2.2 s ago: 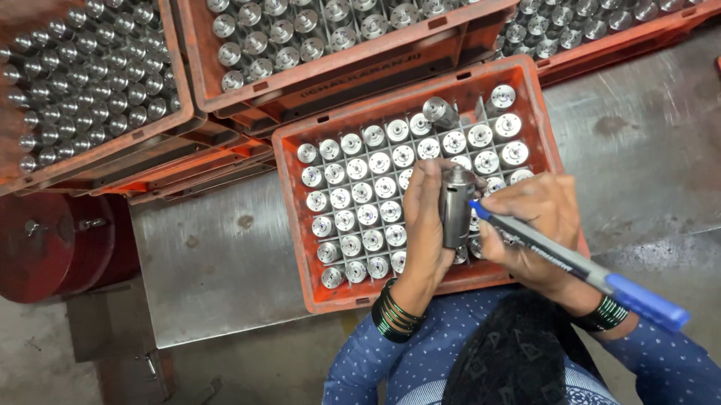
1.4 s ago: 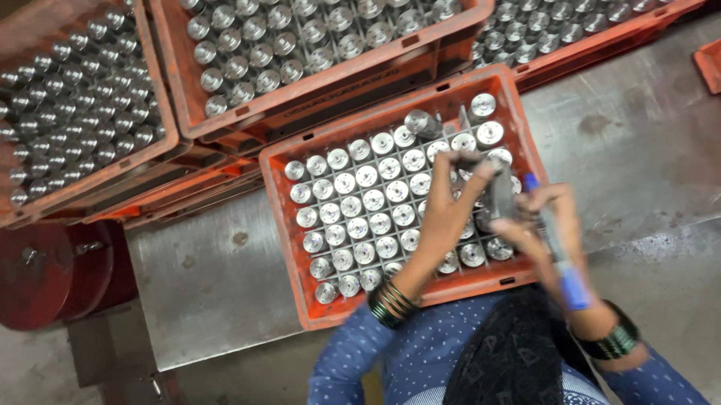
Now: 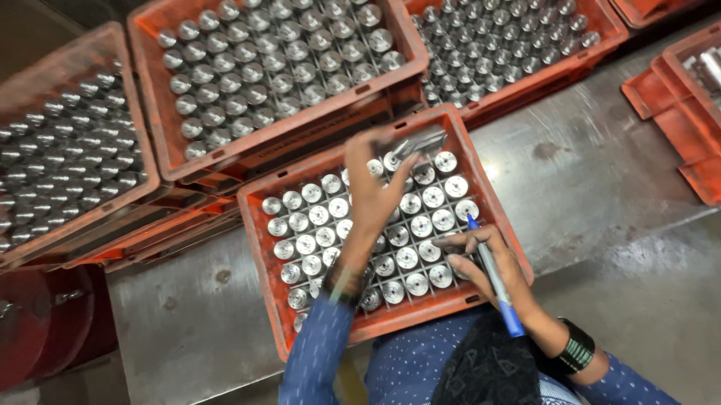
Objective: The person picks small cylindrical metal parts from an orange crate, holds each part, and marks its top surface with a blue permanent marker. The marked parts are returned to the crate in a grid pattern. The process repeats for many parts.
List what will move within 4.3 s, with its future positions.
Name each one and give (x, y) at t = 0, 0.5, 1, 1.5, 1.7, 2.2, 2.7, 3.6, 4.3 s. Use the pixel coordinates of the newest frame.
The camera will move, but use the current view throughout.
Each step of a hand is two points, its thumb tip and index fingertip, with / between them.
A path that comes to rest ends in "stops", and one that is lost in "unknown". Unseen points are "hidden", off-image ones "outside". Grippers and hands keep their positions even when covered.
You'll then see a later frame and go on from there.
blue permanent marker: (493, 276) (473, 290) (431, 322) (457, 297) (457, 304) (439, 191) (442, 189) (466, 306) (470, 303)
cylindrical metal part: (418, 144) (373, 259) (372, 267) (383, 266) (385, 255) (412, 156) (398, 165) stops
cylindrical metal part: (445, 162) (445, 162) (445, 162) (445, 162) (445, 162) (432, 177) (436, 175) (395, 265) (396, 262)
left hand: (413, 159)/(387, 137) (350, 231)/(371, 232) (347, 240)/(371, 235) (352, 234)/(373, 236) (361, 223)/(373, 229) (410, 170)/(405, 141) (402, 176)/(386, 155) (371, 245)/(374, 239) (361, 232)/(381, 236)
right hand: (453, 257)/(470, 249) (425, 273)/(435, 251) (377, 295)/(384, 283) (397, 276)/(406, 265) (400, 283)/(412, 271) (421, 192)/(425, 168) (422, 205)/(429, 171) (404, 279)/(411, 267) (405, 273)/(413, 268)

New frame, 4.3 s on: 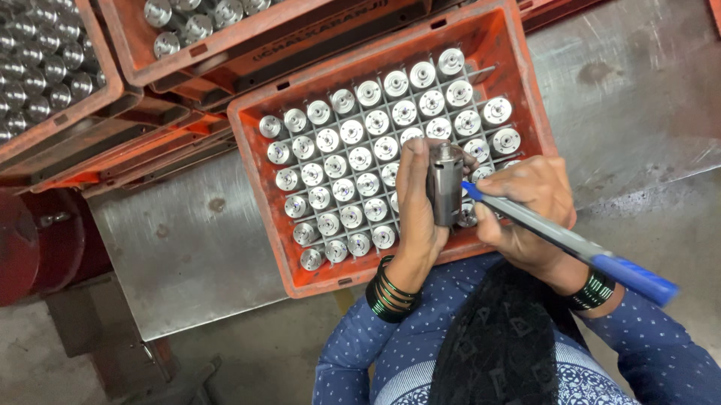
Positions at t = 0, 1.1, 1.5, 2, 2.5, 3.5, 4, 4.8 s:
blue permanent marker: (568, 242) (582, 220) (587, 221) (549, 247) (540, 270) (605, 219) (605, 220) (558, 258)
cylindrical metal part: (446, 185) (487, 43) stops
cylindrical metal part: (458, 93) (464, 82) (393, 155) (433, 197) (432, 192) (501, 83) stops
cylindrical metal part: (431, 104) (431, 104) (431, 104) (431, 104) (431, 104) (429, 93) (428, 89) (425, 210)
left hand: (416, 144)/(440, 150) (471, 85)/(498, 56) (374, 118)/(397, 107) (421, 170)/(429, 161) (416, 154)/(434, 152) (463, 86)/(457, 35) (435, 87)/(415, 46) (387, 167)/(420, 174)
right hand: (474, 199)/(493, 194) (511, 192)/(531, 178) (507, 196)/(529, 181) (461, 209)/(482, 201) (464, 224)/(481, 214) (527, 188)/(553, 174) (527, 187)/(552, 172) (463, 219)/(484, 210)

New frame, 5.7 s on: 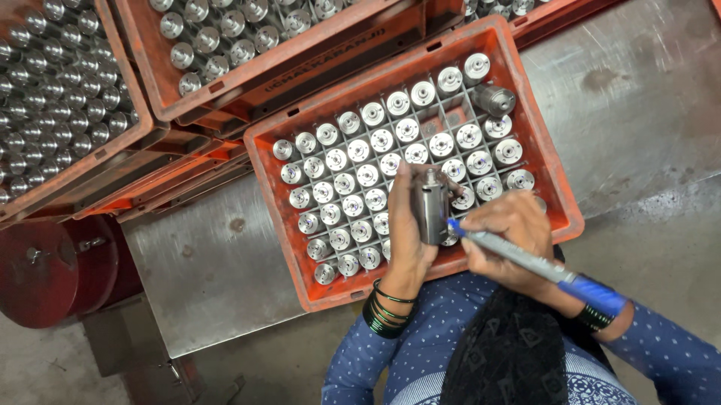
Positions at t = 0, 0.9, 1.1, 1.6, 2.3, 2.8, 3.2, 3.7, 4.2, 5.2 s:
blue permanent marker: (536, 267) (527, 96) (530, 143) (548, 214) (563, 216) (530, 242) (531, 256) (523, 276) (579, 239) (582, 229)
cylindrical metal part: (430, 208) (455, 98) (463, 105) stops
cylindrical metal part: (407, 129) hidden hidden (394, 101) (425, 189) (431, 222) (431, 224) (432, 225) (438, 116) (437, 120)
cylindrical metal part: (382, 139) (382, 139) (382, 139) (382, 139) (382, 139) (382, 139) (382, 139) (382, 139) (382, 151) (382, 182)
left hand: (401, 167)/(432, 174) (451, 86)/(452, 58) (430, 96)/(410, 57) (391, 105)/(366, 84) (393, 167)/(427, 161) (413, 197)/(433, 192) (399, 196)/(429, 191) (402, 191)/(428, 193) (450, 123)/(435, 97) (345, 161)/(383, 135)
right hand: (464, 230)/(474, 221) (483, 104)/(504, 66) (486, 135)/(509, 105) (497, 198)/(512, 175) (481, 215)/(497, 197) (455, 224)/(473, 214) (458, 238)/(472, 229) (457, 249)/(469, 240) (501, 215)/(523, 203) (501, 212)/(523, 197)

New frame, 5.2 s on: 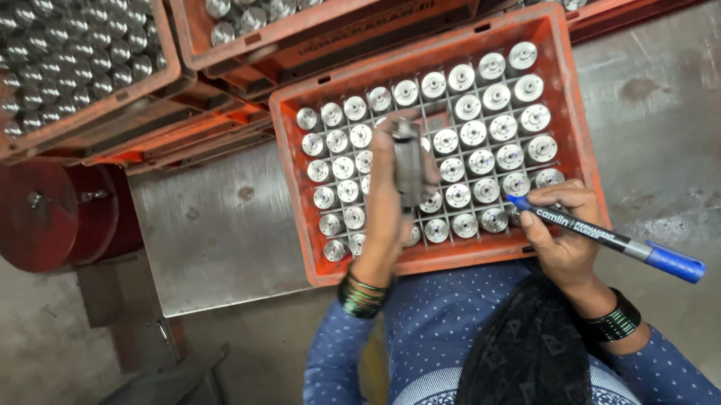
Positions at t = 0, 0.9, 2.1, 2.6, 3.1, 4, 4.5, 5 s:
blue permanent marker: (604, 237) (584, 250) (552, 262) (581, 261) (587, 254) (585, 250) (547, 256) (567, 240)
cylindrical metal part: (408, 164) (453, 218) (453, 221) (440, 115) stops
cylindrical metal part: (384, 131) (384, 131) (384, 131) hidden hidden (407, 179) (448, 217) (446, 215)
left hand: (375, 138)/(414, 117) (427, 176)/(454, 184) (428, 181)/(456, 189) (455, 123)/(431, 94) (449, 115)/(432, 75) (384, 140)/(420, 140) (430, 183)/(460, 191) (422, 176)/(451, 181)
right hand: (521, 211)/(548, 199) (506, 226)/(529, 214) (482, 240)/(498, 231) (506, 226)/(532, 218) (508, 222)/(534, 214) (507, 220)/(530, 210) (475, 228)/(492, 219) (490, 224)/(510, 212)

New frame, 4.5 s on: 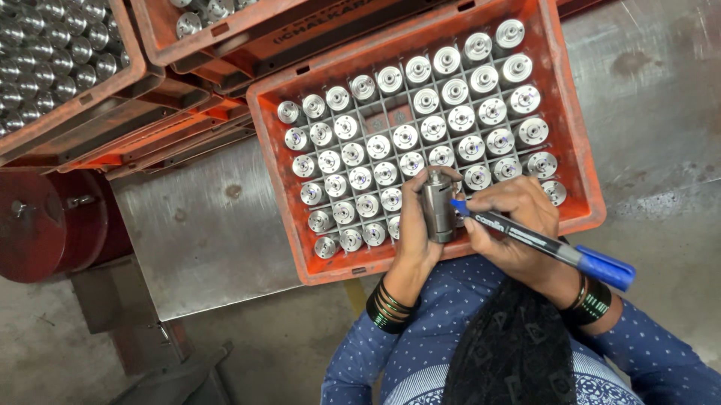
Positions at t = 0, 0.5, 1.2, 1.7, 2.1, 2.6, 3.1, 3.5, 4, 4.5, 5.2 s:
blue permanent marker: (541, 242) (561, 224) (542, 241) (599, 221) (609, 211) (591, 230) (563, 241) (566, 246) (562, 249) (569, 215) (558, 205)
cylindrical metal part: (439, 206) (437, 203) (435, 206) (451, 187) (462, 222) (465, 222) (496, 224) (498, 224) (496, 226) (381, 111) (396, 107)
left hand: (419, 172)/(451, 178) (411, 165)/(441, 169) (406, 171)/(441, 174) (406, 171)/(444, 160) (440, 205)/(443, 171) (434, 196)/(451, 170) (475, 235)/(478, 188) (480, 261)/(471, 201) (489, 262)/(470, 203) (404, 127)/(374, 89) (364, 128)/(346, 89)
right hand: (466, 217)/(484, 207) (482, 211)/(502, 198) (468, 222)/(484, 211) (515, 197)/(541, 184) (529, 193)/(553, 179) (532, 198)/(552, 183) (478, 276)/(547, 242) (485, 282)/(559, 252) (487, 284)/(556, 253) (493, 221)/(558, 182) (498, 191)/(549, 174)

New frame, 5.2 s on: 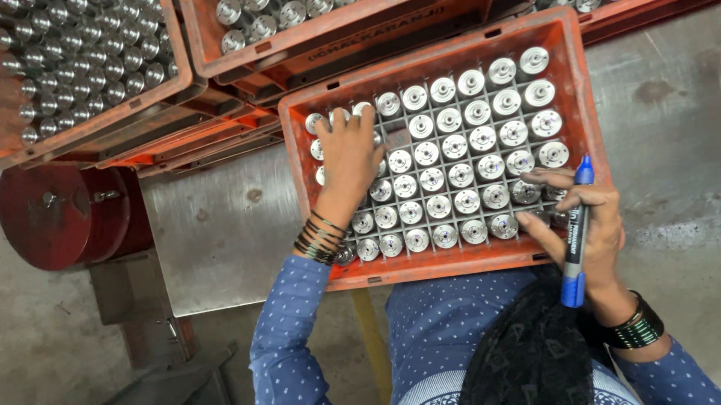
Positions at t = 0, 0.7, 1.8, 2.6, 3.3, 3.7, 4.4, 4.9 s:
blue permanent marker: (578, 232) (587, 258) (566, 291) (581, 251) (582, 243) (581, 256) (557, 282) (538, 280)
cylindrical metal part: (366, 139) (428, 200) (449, 215) (387, 133) (395, 133) stops
cylindrical metal part: (345, 148) (345, 148) (345, 148) (334, 142) (321, 135) (425, 206) (441, 217) (441, 212)
left hand: (386, 145)/(372, 107) (404, 158)/(443, 171) (428, 180)/(454, 178) (400, 137)/(379, 106) (332, 163)/(287, 130) (394, 169)/(435, 172) (413, 176)/(446, 180) (412, 171)/(435, 178)
right hand: (517, 214)/(570, 200) (518, 226)/(541, 205) (487, 245)/(502, 237) (507, 225)/(528, 209) (506, 222)/(526, 205) (502, 232)/(522, 216) (474, 240)/(488, 233) (472, 238)/(482, 230)

